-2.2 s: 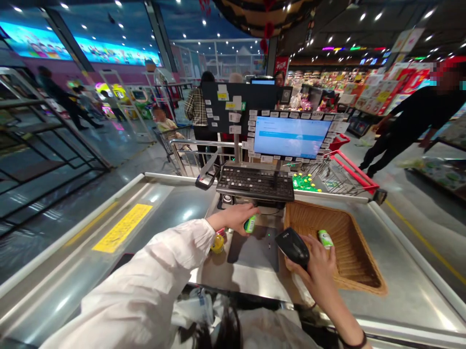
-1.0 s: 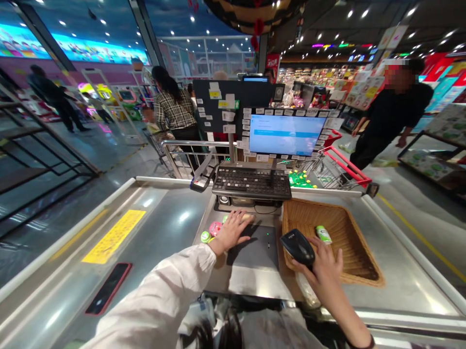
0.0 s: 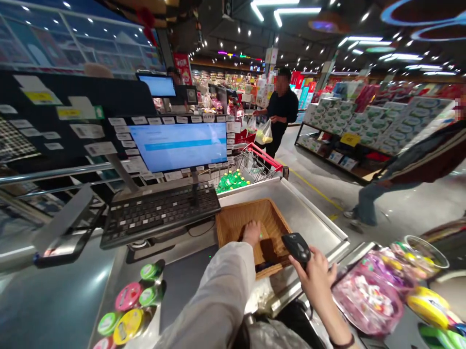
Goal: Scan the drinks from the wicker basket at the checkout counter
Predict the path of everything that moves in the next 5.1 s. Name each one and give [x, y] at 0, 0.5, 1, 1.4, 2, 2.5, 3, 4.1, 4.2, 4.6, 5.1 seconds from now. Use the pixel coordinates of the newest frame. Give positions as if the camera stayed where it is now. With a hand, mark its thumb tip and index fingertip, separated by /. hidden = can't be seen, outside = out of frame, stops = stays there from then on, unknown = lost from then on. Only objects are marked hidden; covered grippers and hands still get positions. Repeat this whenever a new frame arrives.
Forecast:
black handheld barcode scanner: [296, 247] [295, 246] [246, 280] [213, 308] [199, 317] [201, 314] [204, 314] [203, 315] [201, 317] stops
small green bottle: [255, 239] [256, 234] [195, 276] [160, 294] [175, 286] [179, 282] [182, 280] [159, 289] [149, 295] [151, 283] [151, 283]
left hand: [260, 239]/[259, 224] [257, 247]/[257, 224] [191, 298]/[192, 252] [150, 326]/[161, 273] [155, 316]/[176, 274] [157, 315]/[179, 274] [165, 317]/[178, 274] [141, 320]/[148, 287] [133, 326]/[138, 294] [91, 321]/[99, 289] [113, 298]/[129, 277]
right hand: [292, 258]/[300, 249] [291, 261]/[296, 248] [248, 299]/[249, 270] [213, 332]/[212, 297] [201, 338]/[203, 305] [200, 339]/[204, 302] [204, 339]/[208, 299] [203, 338]/[206, 298] [200, 342]/[204, 301] [195, 344]/[199, 305] [197, 338]/[200, 302]

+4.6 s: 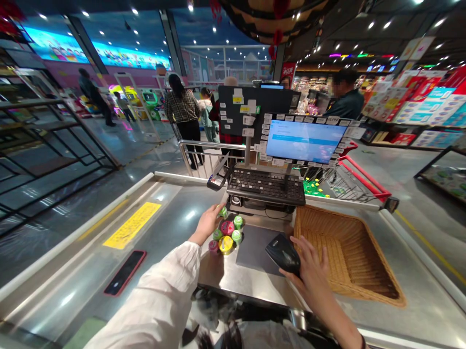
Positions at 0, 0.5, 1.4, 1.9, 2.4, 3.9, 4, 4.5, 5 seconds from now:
black handheld barcode scanner: [283, 253] [284, 252] [286, 256] [291, 258] [304, 252] [296, 248] [291, 243] [284, 244] [288, 240]
left hand: [220, 217]/[226, 204] [227, 214]/[235, 209] [240, 228]/[235, 217] [243, 228]/[238, 216] [257, 226]/[252, 211] [278, 234]/[297, 226] [272, 236]/[291, 224] [257, 257]/[276, 233] [261, 259]/[278, 234]
right hand: [281, 265]/[285, 246] [282, 264]/[286, 246] [286, 268]/[290, 250] [290, 269]/[294, 251] [301, 263]/[306, 247] [299, 264]/[303, 255] [294, 262]/[300, 255] [282, 267]/[290, 265] [285, 268]/[295, 266]

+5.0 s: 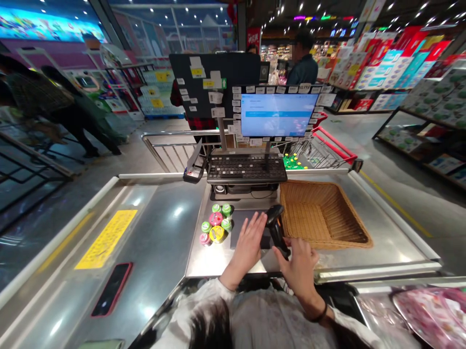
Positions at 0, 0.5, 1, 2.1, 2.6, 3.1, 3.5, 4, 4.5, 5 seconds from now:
black handheld barcode scanner: [275, 220] [287, 214] [295, 211] [254, 225] [254, 226] [254, 225] [255, 219] stops
small green bottle: [226, 225] [226, 225] [226, 225] [226, 225] [226, 225] [226, 225] [226, 231] [237, 236] [321, 231] [320, 226]
small green bottle: [206, 227] [206, 227] [206, 227] [206, 227] [206, 227] [206, 227] [205, 234] [205, 239] hidden hidden
yellow-lidded bottle: [217, 234] [217, 234] [217, 234] [217, 234] [217, 234] [217, 234] [216, 240] [217, 246] [320, 214] [315, 229]
left hand: [252, 244]/[265, 216] [236, 227]/[233, 208] [228, 233]/[224, 217] [223, 245]/[207, 226] [222, 243]/[209, 225] [222, 243]/[209, 225] [219, 246]/[211, 230] [221, 251]/[213, 238] [317, 227]/[309, 206] [274, 215]/[272, 202]
right hand: [275, 247]/[284, 242] [289, 240]/[297, 236] [297, 240]/[304, 236] [258, 235]/[262, 233] [273, 215]/[276, 218] [252, 224]/[249, 219] [225, 237]/[224, 226] [235, 240]/[236, 233] [317, 209]/[321, 210] [296, 201]/[295, 193]

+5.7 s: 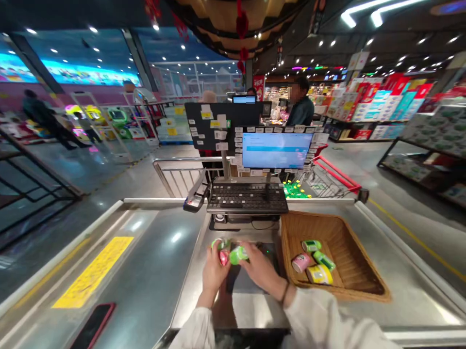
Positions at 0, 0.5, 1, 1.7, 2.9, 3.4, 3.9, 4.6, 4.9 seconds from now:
black handheld barcode scanner: [257, 255] [257, 255] [257, 255] [259, 255] [294, 271] [358, 263] [359, 268] [297, 257] [297, 258]
small green bottle: [218, 244] [266, 247] [316, 249] stops
small green bottle: [238, 255] [286, 264] [345, 276] stops
white bottle with bright pink lid: [224, 257] [260, 264] [310, 274] [310, 274] [310, 274] [306, 270] [315, 263] [279, 235] [281, 237]
left hand: [229, 257]/[222, 241] [329, 281]/[321, 243] [298, 260]/[297, 239] [247, 295]/[249, 282] [289, 295]/[284, 264] [311, 275]/[310, 264] [312, 274]/[309, 252] [280, 246]/[278, 228] [280, 247]/[279, 228]
right hand: [246, 260]/[243, 246] [336, 260]/[330, 238] [352, 276]/[344, 256] [260, 291]/[260, 277] [307, 303]/[303, 277] [365, 286]/[365, 277] [363, 284]/[363, 270] [304, 278]/[308, 258] [304, 277]/[307, 260]

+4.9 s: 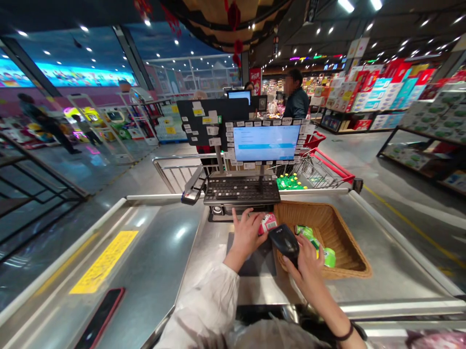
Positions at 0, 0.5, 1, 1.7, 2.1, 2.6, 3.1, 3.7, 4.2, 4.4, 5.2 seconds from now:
black handheld barcode scanner: [284, 241] [285, 242] [285, 244] [281, 248] [294, 244] [342, 246] [347, 248] [307, 241] [280, 244] [276, 241] [274, 239]
white bottle with bright pink lid: [268, 223] [269, 223] [263, 226] [217, 251] [215, 246] stops
small light pink bottle: hidden hidden hidden hidden hidden hidden hidden [266, 226] [257, 230] [255, 227] [245, 234]
left hand: [267, 232]/[266, 215] [269, 232]/[267, 215] [261, 235]/[259, 220] [218, 248]/[220, 237] [245, 239]/[243, 220] [298, 244]/[298, 241] [306, 243]/[305, 238] [270, 236]/[267, 219] [259, 238]/[254, 226] [253, 235]/[251, 227] [247, 241]/[244, 228]
right hand: [287, 256]/[290, 241] [288, 256]/[292, 240] [288, 259]/[292, 242] [284, 263]/[287, 246] [296, 258]/[301, 242] [340, 261]/[345, 248] [346, 265]/[350, 252] [309, 259]/[313, 240] [284, 261]/[288, 240] [280, 257]/[285, 238] [276, 256]/[281, 237]

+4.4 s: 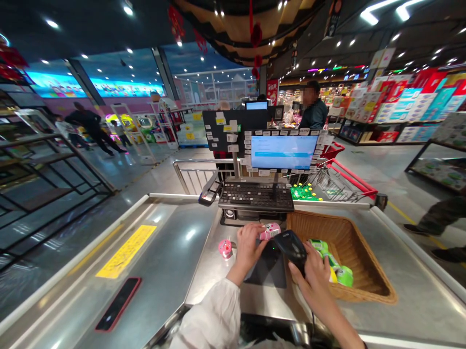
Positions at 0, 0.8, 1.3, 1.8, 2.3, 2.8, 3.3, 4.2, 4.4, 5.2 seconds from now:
black handheld barcode scanner: [290, 247] [287, 245] [284, 250] [290, 247] [332, 251] [366, 258] [350, 252] [275, 249] stops
small green bottle: hidden hidden hidden hidden hidden [322, 241] [304, 230] [256, 237] [257, 238] [231, 229]
small light pink bottle: [269, 231] [260, 237] [224, 267] [225, 265] stops
left hand: [266, 238]/[264, 231] [260, 245]/[257, 231] [220, 269]/[224, 260] [239, 265]/[238, 246] [301, 246]/[303, 229] [319, 252]/[319, 253] [297, 233]/[299, 226] [243, 250]/[252, 247] [244, 250]/[253, 246] [231, 233]/[233, 224]
right hand: [293, 264]/[299, 245] [289, 262]/[295, 244] [287, 266]/[292, 247] [292, 262]/[296, 246] [333, 263]/[339, 253] [363, 271]/[370, 263] [349, 268]/[354, 257] [280, 265]/[281, 249] [279, 265]/[280, 250] [281, 268]/[283, 251]

